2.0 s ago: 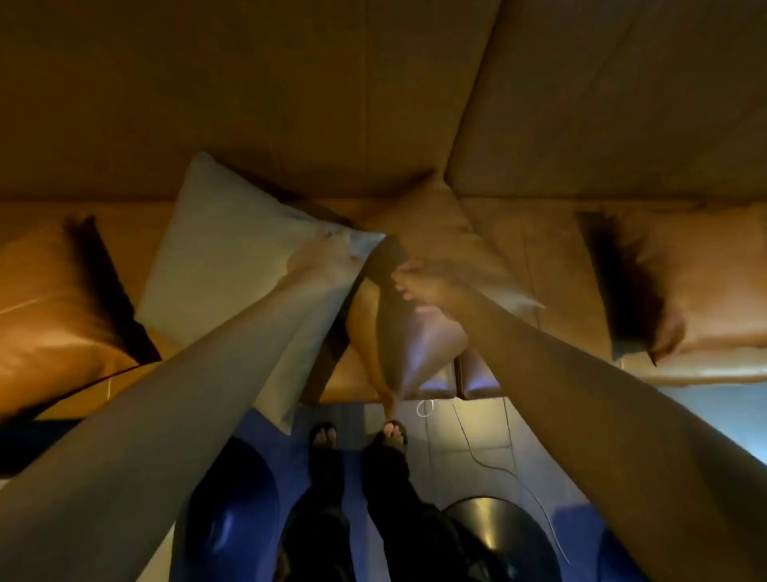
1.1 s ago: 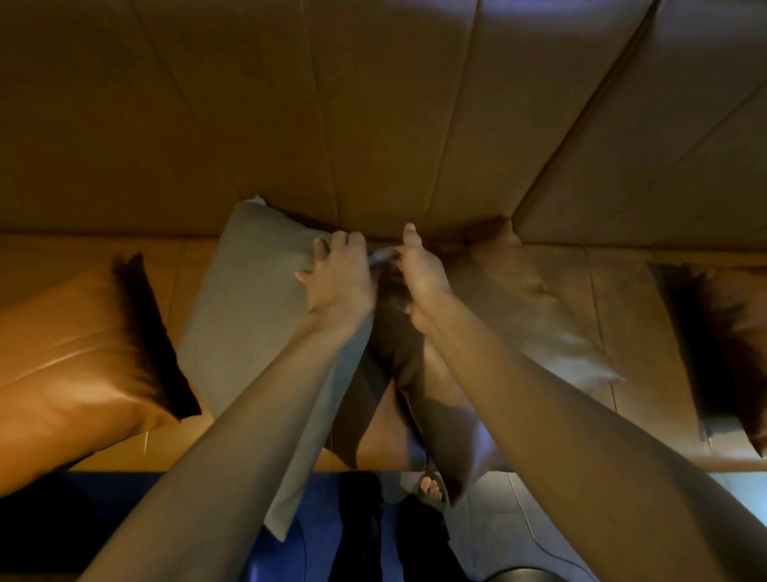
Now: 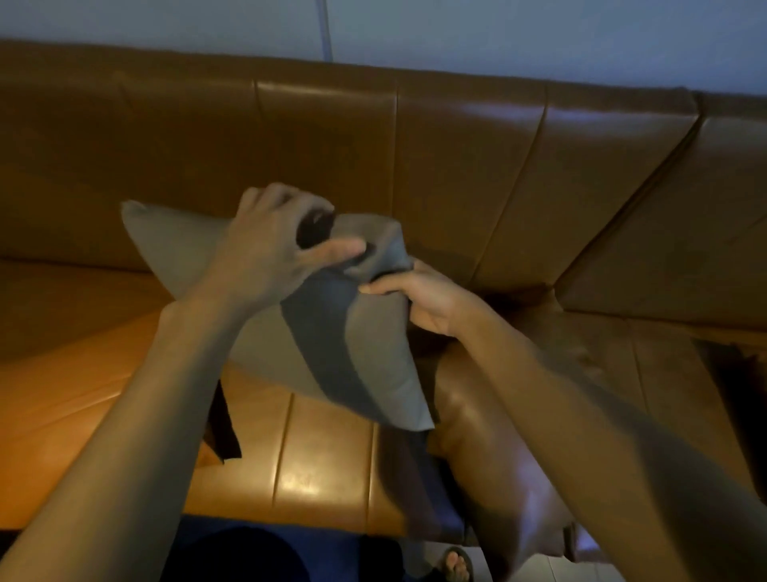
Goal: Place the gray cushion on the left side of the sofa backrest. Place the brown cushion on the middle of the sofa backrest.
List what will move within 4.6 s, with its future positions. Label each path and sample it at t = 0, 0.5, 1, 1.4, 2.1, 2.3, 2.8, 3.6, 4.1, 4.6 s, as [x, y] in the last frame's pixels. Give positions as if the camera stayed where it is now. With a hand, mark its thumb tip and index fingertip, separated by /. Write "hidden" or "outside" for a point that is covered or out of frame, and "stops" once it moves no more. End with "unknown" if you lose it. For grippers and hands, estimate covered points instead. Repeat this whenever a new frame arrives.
gray cushion: [306, 310] [318, 308] [319, 316] [307, 301] [299, 287] stops
brown leather cushion: [539, 432] [539, 432] [539, 432] [539, 432] [539, 432] [539, 432] [539, 432] [522, 418] [533, 314] [496, 311]
left hand: [364, 245]/[331, 211] [346, 305]/[331, 219] [305, 307]/[311, 225] [309, 266]/[310, 210] [336, 267]/[321, 216] [339, 261]/[327, 211] [428, 288]/[420, 277] [499, 361]/[465, 342] [534, 282]/[511, 257] [513, 289]/[500, 232]
right hand: [366, 293]/[357, 268] [382, 255]/[401, 210] [336, 272]/[374, 227] [344, 264]/[352, 226] [352, 258]/[361, 215] [359, 252]/[367, 213] [453, 276]/[466, 261] [544, 349]/[599, 351] [611, 297]/[635, 319] [567, 286]/[604, 314]

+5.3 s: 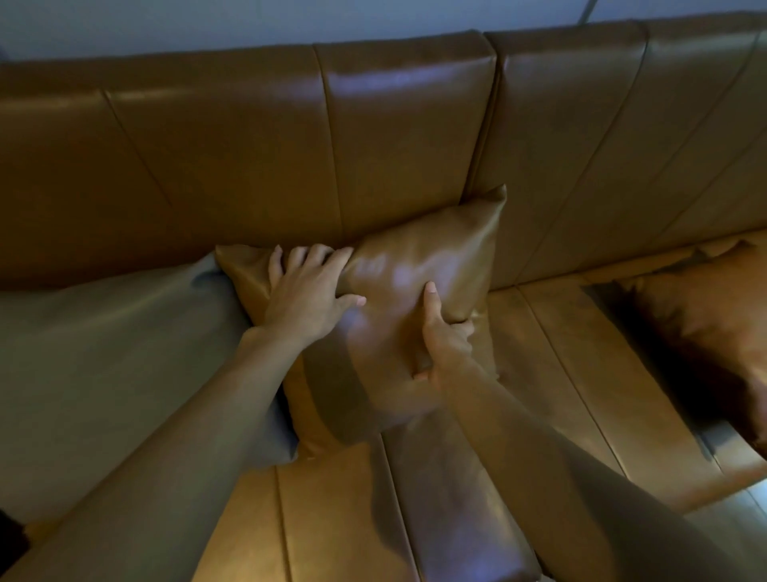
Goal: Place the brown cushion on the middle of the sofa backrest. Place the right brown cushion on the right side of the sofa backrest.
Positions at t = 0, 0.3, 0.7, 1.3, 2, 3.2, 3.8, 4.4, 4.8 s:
brown leather cushion: [378, 324] [377, 324] [377, 324] [374, 317] [396, 308] stops
tan leather cushion: [713, 330] [713, 330] [713, 330] [713, 330] outside outside [691, 250] [658, 254] [647, 254]
left hand: [366, 289]/[349, 239] [372, 290]/[354, 237] [367, 290]/[347, 233] [405, 298]/[391, 232] [721, 319]/[703, 323] [727, 248]/[680, 225] [592, 230]/[587, 213] [541, 227]/[534, 214] [560, 223]/[544, 193]
right hand: [426, 271]/[462, 318] [434, 279]/[462, 325] [436, 292]/[460, 329] [440, 279]/[460, 259] outside outside/[747, 376] outside/[708, 286] [740, 226]/[698, 244] [683, 216]/[685, 239]

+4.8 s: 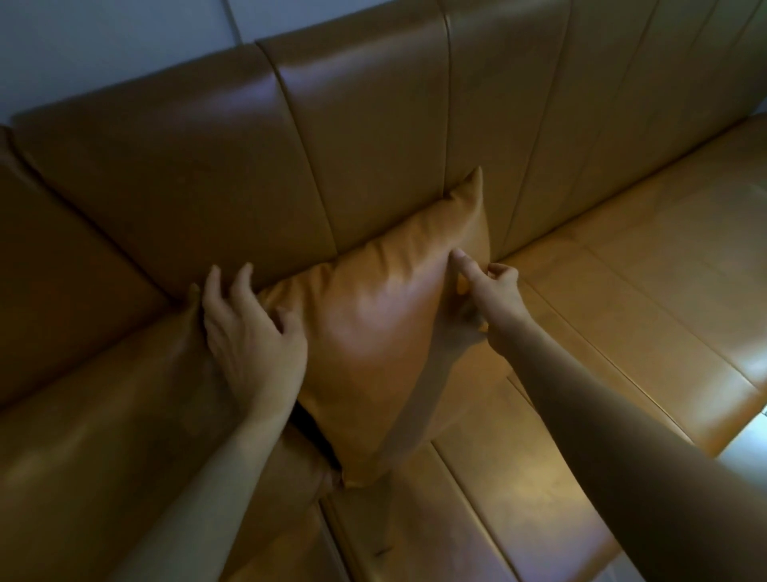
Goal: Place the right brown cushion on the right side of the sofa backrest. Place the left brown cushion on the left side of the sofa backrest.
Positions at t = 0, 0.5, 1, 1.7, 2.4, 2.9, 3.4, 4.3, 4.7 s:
tan leather cushion: [383, 336] [377, 336] [381, 321] [374, 320] [358, 328] [279, 370] hidden hidden hidden
left hand: [291, 308]/[261, 275] [354, 319]/[307, 271] [351, 317]/[305, 267] [365, 321]/[331, 244] [355, 328]/[319, 253] outside outside outside outside
right hand: [458, 248]/[492, 259] [430, 245]/[473, 254] [435, 244]/[474, 246] [368, 267]/[399, 220] [389, 250]/[456, 213] [20, 362]/[23, 344] outside outside outside

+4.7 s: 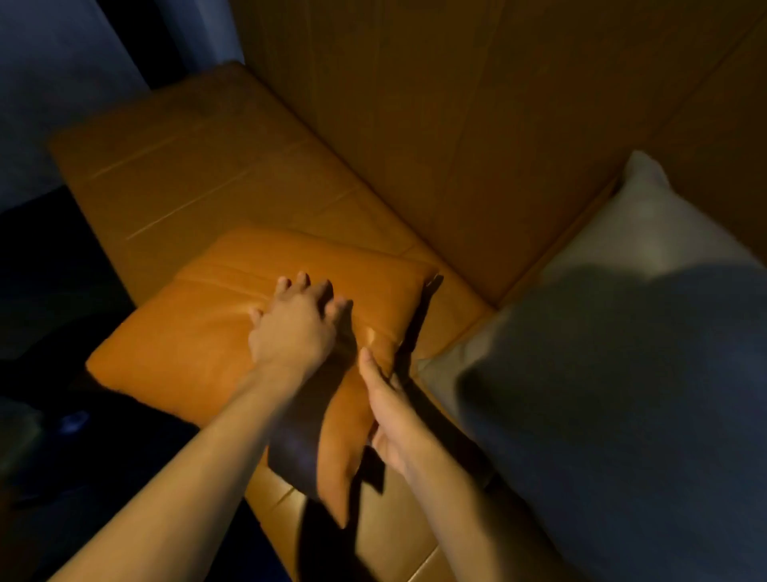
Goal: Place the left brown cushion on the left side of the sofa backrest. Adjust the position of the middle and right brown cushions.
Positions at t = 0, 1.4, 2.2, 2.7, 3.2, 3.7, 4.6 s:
orange-brown leather cushion: [264, 348] [337, 195] [411, 204] [412, 208] [404, 212] [412, 215] [394, 229]
left hand: [343, 294]/[323, 273] [376, 155]/[273, 191] [437, 217]/[379, 211] [399, 259]/[361, 287] [396, 264]/[365, 295] [404, 297]/[389, 317] outside
right hand: [355, 336]/[366, 361] [422, 193]/[430, 152] [500, 181]/[538, 138] [506, 166]/[514, 170] [506, 182]/[530, 156] [523, 176]/[520, 141] outside

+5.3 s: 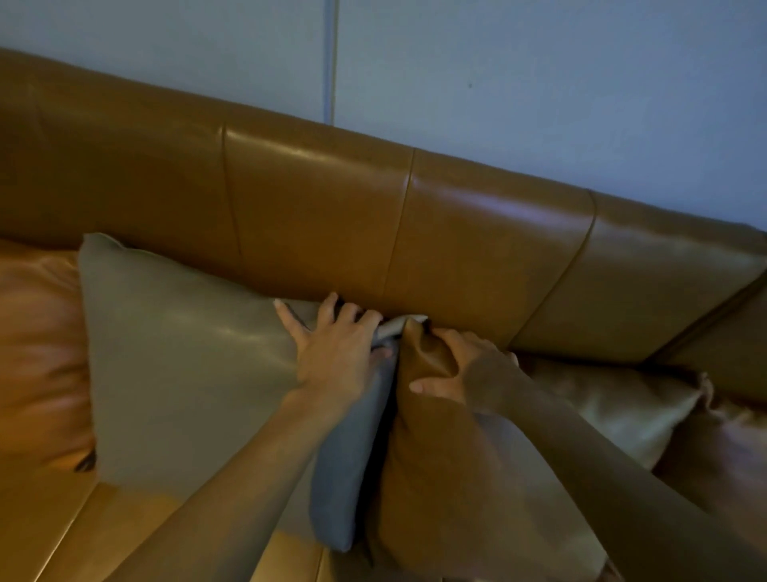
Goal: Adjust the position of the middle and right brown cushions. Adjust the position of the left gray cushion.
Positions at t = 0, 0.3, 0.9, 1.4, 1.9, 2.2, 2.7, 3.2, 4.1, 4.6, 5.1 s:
brown leather cushion: [521, 462] [521, 462] [521, 462] [500, 446] [496, 449] [507, 451] [511, 450] [506, 452] [522, 434] stops
tan leather cushion: [725, 468] [725, 468] [725, 468] outside outside outside outside outside [736, 502] stops
left hand: [391, 337]/[381, 319] [386, 330]/[371, 327] [476, 350]/[469, 320] [659, 465]/[629, 366] [641, 445]/[630, 373] [651, 447]/[645, 383] [651, 440]/[645, 371] [658, 457]/[636, 369] [409, 358]/[400, 318] [310, 304]/[296, 299] [147, 270]/[101, 261]
right hand: [413, 373]/[434, 330] [423, 365]/[441, 332] [561, 348]/[558, 345] [720, 458]/outside [754, 451]/outside [756, 457]/[763, 424] [755, 452]/[765, 426] [717, 443]/[762, 403] [423, 379]/[423, 323] [394, 340]/[400, 296] [289, 335]/[303, 294]

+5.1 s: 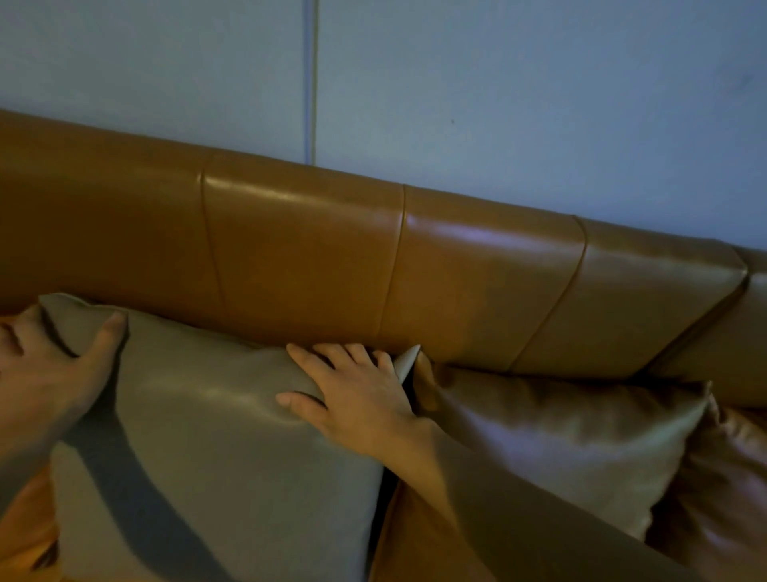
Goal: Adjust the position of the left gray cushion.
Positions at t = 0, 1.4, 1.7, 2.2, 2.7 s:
gray cushion: [216, 456] [278, 447] [297, 442] [305, 443] [310, 446]
orange-brown leather cushion: [24, 522] [24, 522] outside outside outside
left hand: [111, 325]/[55, 319] [55, 315]/[53, 301] [60, 335]/[56, 302] [18, 339]/[28, 312] [21, 323]/[28, 301]
right hand: [284, 390]/[293, 341] [225, 375]/[248, 331] [123, 367]/[166, 305] [120, 374]/[145, 323] [130, 379]/[152, 334]

